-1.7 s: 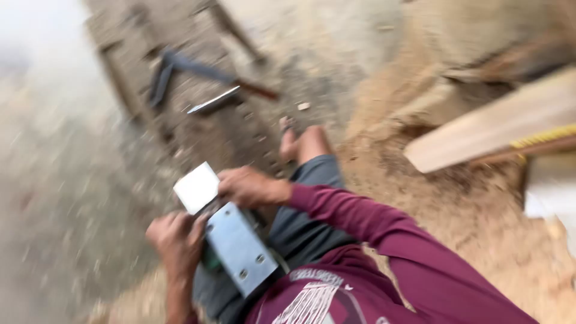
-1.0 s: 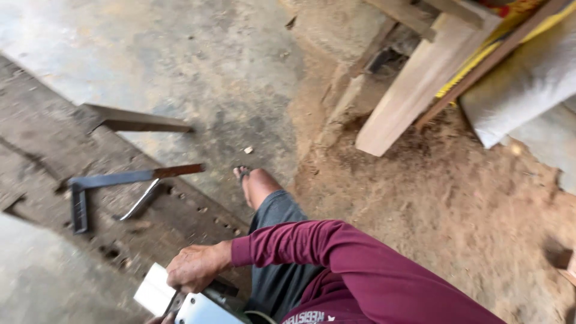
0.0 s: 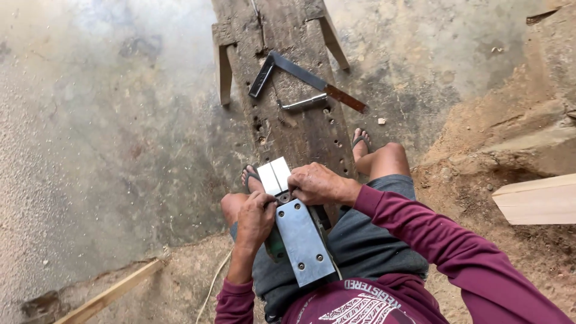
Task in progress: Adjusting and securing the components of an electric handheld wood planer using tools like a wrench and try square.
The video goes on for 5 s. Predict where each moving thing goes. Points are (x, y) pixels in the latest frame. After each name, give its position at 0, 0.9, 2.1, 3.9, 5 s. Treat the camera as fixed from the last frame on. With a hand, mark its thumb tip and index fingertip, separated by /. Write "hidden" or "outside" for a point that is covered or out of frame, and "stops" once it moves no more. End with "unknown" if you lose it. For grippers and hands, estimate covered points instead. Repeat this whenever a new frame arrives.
green electric hand planer: (293, 225) (298, 218) (307, 192) (304, 190) (266, 180)
left hand: (274, 202)/(273, 200) (277, 196)/(274, 194) (292, 203)/(279, 199) unknown
right hand: (295, 194)/(295, 193) (295, 188)/(301, 182) (318, 168)/(314, 177) (297, 169)/(293, 163) (287, 177)/(290, 174)

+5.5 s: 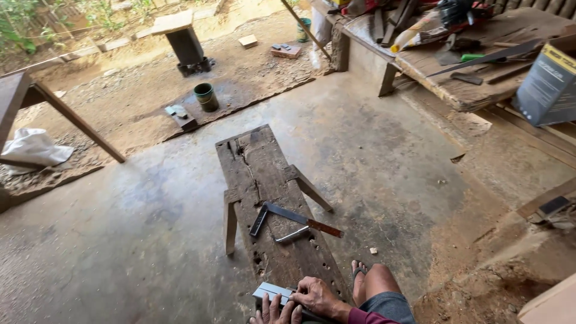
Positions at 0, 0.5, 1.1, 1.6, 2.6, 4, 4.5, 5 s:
green electric hand planer: (286, 302) (290, 304) (295, 306) (298, 309) (301, 305) (287, 270) (281, 270) (310, 273)
left hand: (298, 308)/(289, 299) (300, 305)/(292, 298) (299, 307)/(294, 300) (301, 307)/(294, 301) (301, 302)/(295, 297) (305, 275)/(303, 270) (303, 272)/(301, 267) (317, 272)/(308, 268)
right hand: (291, 298)/(297, 297) (296, 297)/(299, 293) (297, 297)/(291, 289) (297, 295)/(294, 289) (299, 291)/(296, 283) unknown

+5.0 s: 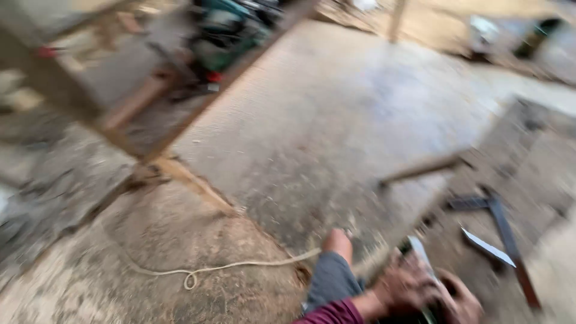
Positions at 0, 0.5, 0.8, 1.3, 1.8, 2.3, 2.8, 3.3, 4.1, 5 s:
green electric hand planer: (427, 286) (436, 295) stops
left hand: (434, 296)/(429, 282) (448, 290)/(446, 259) (445, 292)/(447, 260) (438, 287)/(442, 274) stops

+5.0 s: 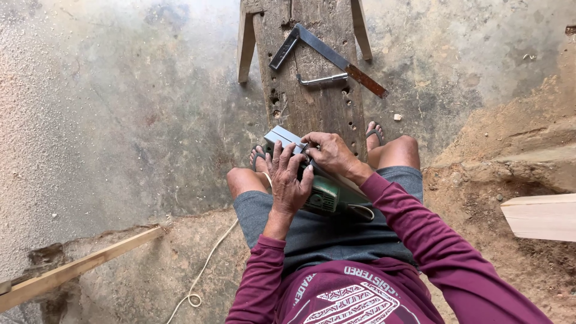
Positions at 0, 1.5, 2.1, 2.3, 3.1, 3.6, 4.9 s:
try square with black handle and rusty blade tip: (328, 51) (328, 51) (328, 51) (328, 51) (331, 49) (335, 43) (370, 180)
left hand: (310, 168)/(303, 157) (310, 169)/(294, 146) (308, 188)/(298, 170) (309, 187)/(302, 170) (299, 191)/(291, 175) (301, 191)/(294, 169) (300, 192)/(292, 170)
right hand: (309, 148)/(303, 142) (310, 153)/(307, 141) (351, 188)/(352, 159) (352, 185)/(351, 158) (373, 97)/(380, 89) (395, 72)/(396, 69) (323, 128)/(325, 132)

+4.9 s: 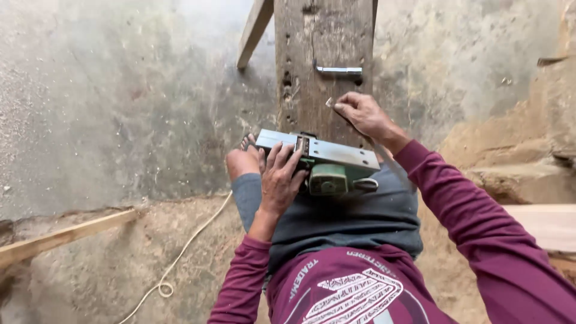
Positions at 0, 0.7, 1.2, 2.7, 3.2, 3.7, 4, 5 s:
try square with black handle and rusty blade tip: (387, 158) (384, 149) (381, 146) (386, 159) (383, 148) (383, 146) (386, 147) hidden
right hand: (336, 108)/(335, 114) (313, 131)/(313, 129) (311, 133)/(311, 130) (310, 144)/(309, 139) (314, 129)/(313, 126) (312, 132)/(312, 130) (312, 133)/(311, 131) unknown

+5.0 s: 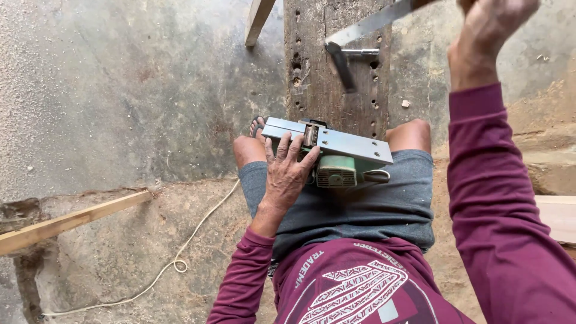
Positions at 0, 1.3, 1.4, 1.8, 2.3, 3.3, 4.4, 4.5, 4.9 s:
try square with black handle and rusty blade tip: hidden (359, 64) (359, 64) (359, 64) (359, 64) (361, 68) (428, 173) (408, 170) (395, 171)
left hand: (309, 162)/(317, 145) (314, 163)/(308, 138) (314, 163)/(307, 138) (314, 164)/(306, 138) (315, 165)/(312, 141) (315, 164)/(315, 142) (314, 162)/(310, 142) stops

